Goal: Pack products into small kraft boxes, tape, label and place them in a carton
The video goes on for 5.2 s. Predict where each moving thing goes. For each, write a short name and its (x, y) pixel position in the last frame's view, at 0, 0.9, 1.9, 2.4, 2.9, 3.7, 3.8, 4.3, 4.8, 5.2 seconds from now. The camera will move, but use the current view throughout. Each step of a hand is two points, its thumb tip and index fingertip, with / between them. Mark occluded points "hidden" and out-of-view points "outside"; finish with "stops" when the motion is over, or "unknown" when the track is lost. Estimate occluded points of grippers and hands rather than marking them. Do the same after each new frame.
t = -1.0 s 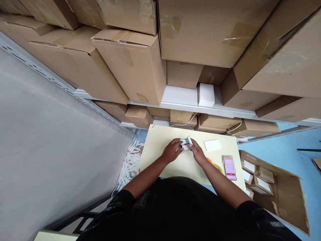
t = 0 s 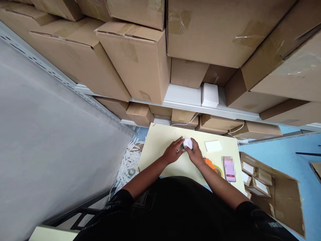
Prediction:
green and white product box: (186, 145) (185, 147) (157, 131) stops
left hand: (184, 150)/(185, 139) (180, 155)/(179, 147) (156, 137)/(155, 133) (152, 138)/(152, 131) (146, 159)/(145, 155) outside outside outside outside outside
right hand: (186, 146)/(190, 138) (188, 159)/(189, 149) (159, 140)/(162, 134) (158, 139)/(162, 135) (172, 159)/(173, 157) (163, 198)/(163, 192) (161, 202)/(161, 195) outside outside outside

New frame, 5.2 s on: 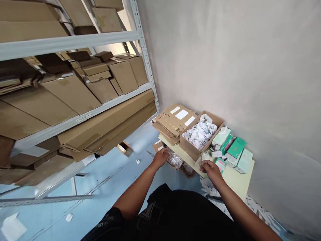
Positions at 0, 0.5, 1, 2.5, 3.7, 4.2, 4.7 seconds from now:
small kraft box with white labels: (176, 120) (173, 118) (172, 117) outside hidden hidden hidden
left hand: (169, 153)/(169, 151) (160, 124)/(159, 119) (164, 116)/(165, 116) outside unknown
right hand: (202, 163)/(201, 165) (181, 136)/(182, 139) (178, 133)/(179, 136) unknown

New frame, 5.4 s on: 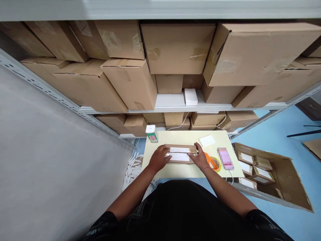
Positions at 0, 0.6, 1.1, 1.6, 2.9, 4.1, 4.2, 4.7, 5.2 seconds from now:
small kraft box with white labels: (180, 154) (181, 155) (181, 153) (180, 154) (176, 161) (177, 161) (177, 161) (179, 157) (181, 154)
orange and blue tape dispenser: (213, 162) (213, 162) (209, 163) hidden (178, 151) (178, 154) (178, 153) (184, 152) (222, 152)
left hand: (170, 155)/(171, 148) (173, 152)/(174, 147) (172, 151)/(174, 146) (173, 153)/(176, 152) (163, 148)/(166, 150) (175, 170)/(168, 146) (175, 168)/(169, 145) unknown
right hand: (189, 152)/(194, 143) (190, 150)/(193, 143) (207, 164)/(209, 163) unknown

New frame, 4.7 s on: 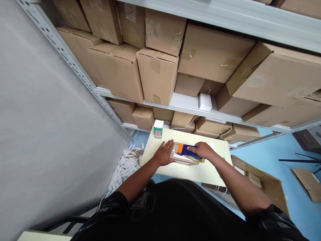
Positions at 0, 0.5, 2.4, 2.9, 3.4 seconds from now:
orange and blue tape dispenser: (190, 152) (225, 160) (212, 167) stops
right hand: (187, 147)/(194, 153) (223, 156)/(229, 163) (194, 170)/(192, 165) unknown

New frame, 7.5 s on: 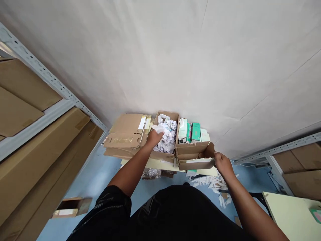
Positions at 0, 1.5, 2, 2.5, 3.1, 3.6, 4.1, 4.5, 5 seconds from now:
green and white product box: (316, 214) (316, 214) (316, 214) (316, 214) outside outside outside outside outside
small kraft box with white labels: hidden (239, 184) (302, 228) outside outside outside outside outside outside
handful of crumpled white paper: (159, 130) (227, 177) (277, 213) outside outside outside hidden hidden hidden
left hand: (164, 132)/(163, 132) (214, 169)/(214, 167) (287, 226)/(284, 222) outside outside outside outside outside outside

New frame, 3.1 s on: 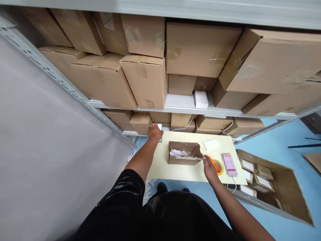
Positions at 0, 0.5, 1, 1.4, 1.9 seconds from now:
green and white product box: (159, 132) (160, 130) (186, 147) (184, 153) (183, 160)
left hand: (162, 130)/(157, 126) (151, 128)/(145, 129) (176, 144)/(172, 146) (174, 150)/(170, 152) (169, 158)/(169, 156)
right hand: (204, 157)/(204, 155) (210, 151)/(209, 148) (201, 144)/(200, 147) (197, 151)/(198, 153) unknown

